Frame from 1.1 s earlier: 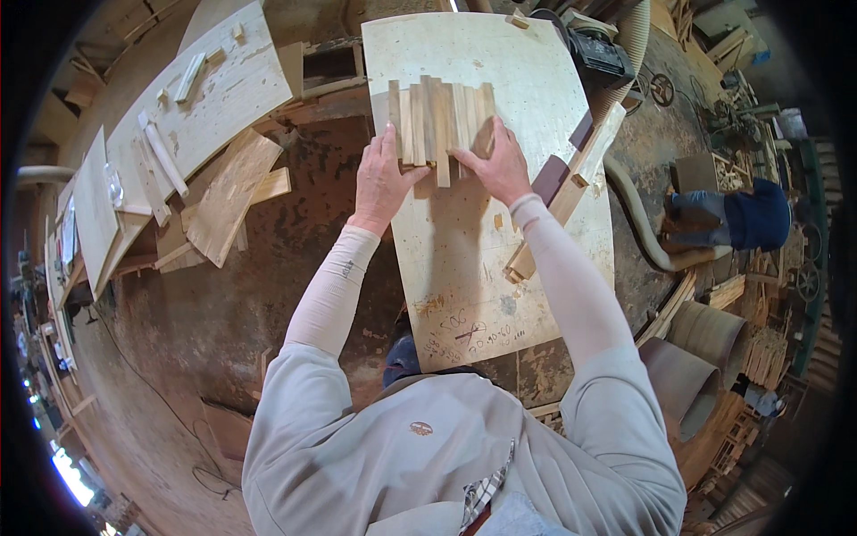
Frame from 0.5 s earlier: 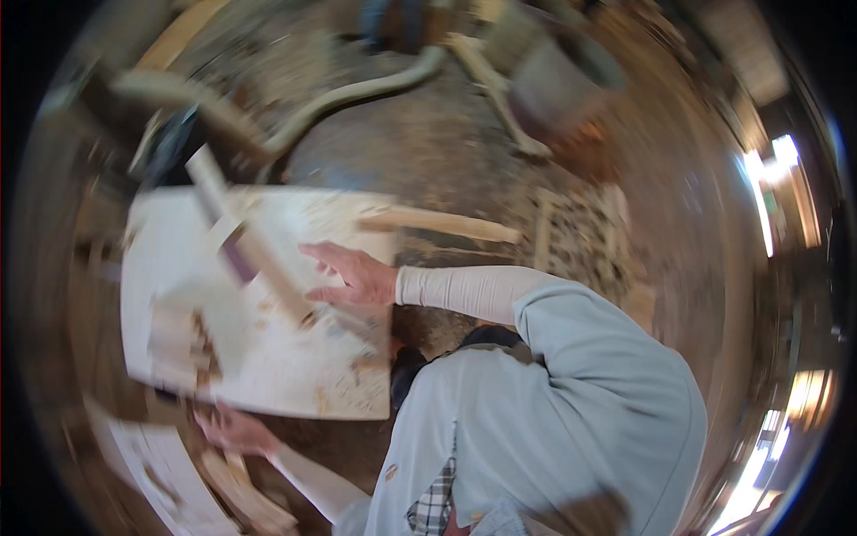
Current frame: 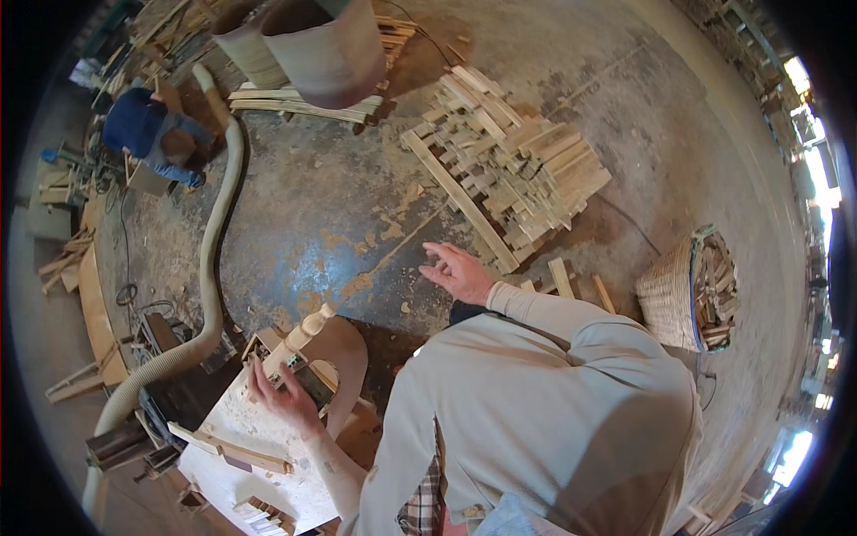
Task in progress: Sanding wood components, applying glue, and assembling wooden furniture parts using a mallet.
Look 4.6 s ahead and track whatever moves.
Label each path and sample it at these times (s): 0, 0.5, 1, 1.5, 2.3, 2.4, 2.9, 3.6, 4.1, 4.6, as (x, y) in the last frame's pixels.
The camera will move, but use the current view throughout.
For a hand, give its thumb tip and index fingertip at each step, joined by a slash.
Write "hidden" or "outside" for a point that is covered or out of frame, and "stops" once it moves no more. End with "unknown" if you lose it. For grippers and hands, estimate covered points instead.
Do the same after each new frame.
bundle of wooden slats: hidden hidden hidden (457, 104) (465, 90) (466, 92) (481, 111) (466, 151) (474, 141) (467, 162)
pale wooden slat: hidden hidden (473, 109) (473, 109) (473, 109) (473, 109) (473, 109) (478, 108) (456, 165) hidden
left hand: (280, 366)/(257, 358) (375, 214)/(364, 199) (420, 135)/(427, 125) (454, 109)/(464, 102) (456, 88)/(470, 84) (454, 90)/(468, 86) (469, 117)/(472, 115) (475, 95)/(484, 87) (472, 133)/(472, 138) (483, 128)/(494, 120)
right hand: (425, 272)/(426, 245) (524, 207)/(532, 195) (515, 206)/(526, 201) (496, 228)/(506, 233) (489, 208)/(498, 216) (486, 201)/(495, 207) (475, 112)/(480, 122) (467, 141)/(462, 153) (481, 132)/(477, 147) (464, 150)/(465, 168)

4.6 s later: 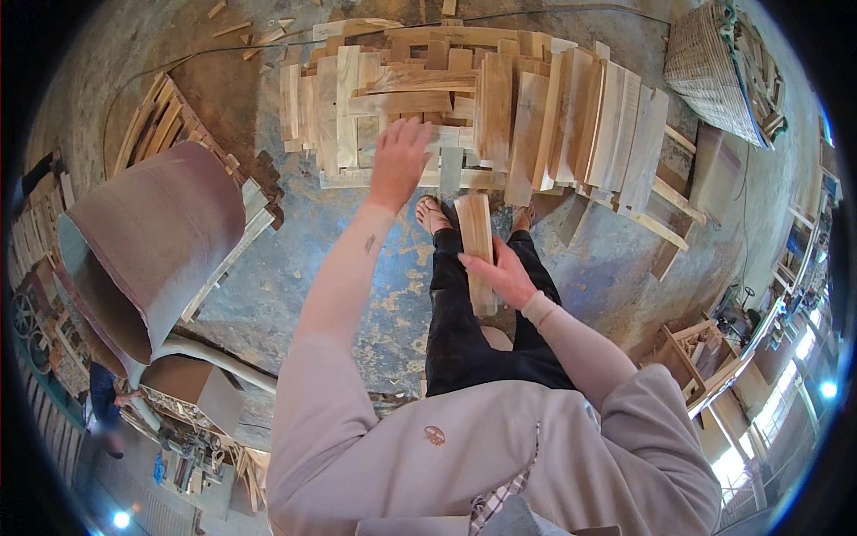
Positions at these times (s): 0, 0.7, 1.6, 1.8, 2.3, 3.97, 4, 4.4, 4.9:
bundle of wooden slats: (477, 252) hidden (494, 264) (494, 265) (496, 264) (506, 270) (507, 265) (503, 306) (520, 380)
small stack of brown wooden slats: (402, 103) (392, 98) (375, 104) (366, 116) (357, 121) (408, 166) (413, 175) (509, 374) (540, 482)
left hand: (423, 147)/(422, 119) (378, 115)/(386, 89) (347, 134)/(350, 103) (343, 147)/(345, 117) (330, 157)/(333, 117) (405, 189)/(396, 170) (417, 206)/(404, 188) (494, 334)/(471, 310) (553, 431)/(525, 412)

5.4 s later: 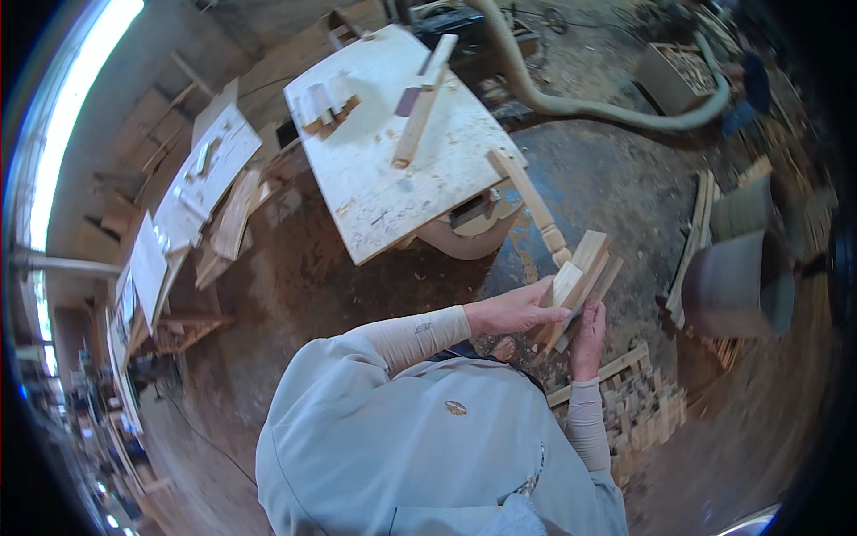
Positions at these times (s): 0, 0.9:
bundle of wooden slats: (593, 295) (397, 166)
small stack of brown wooden slats: (570, 284) (356, 170)
left hand: (571, 315)/(571, 285) (358, 166)/(358, 162)
right hand: (593, 299)/(583, 295) (390, 163)/(404, 166)

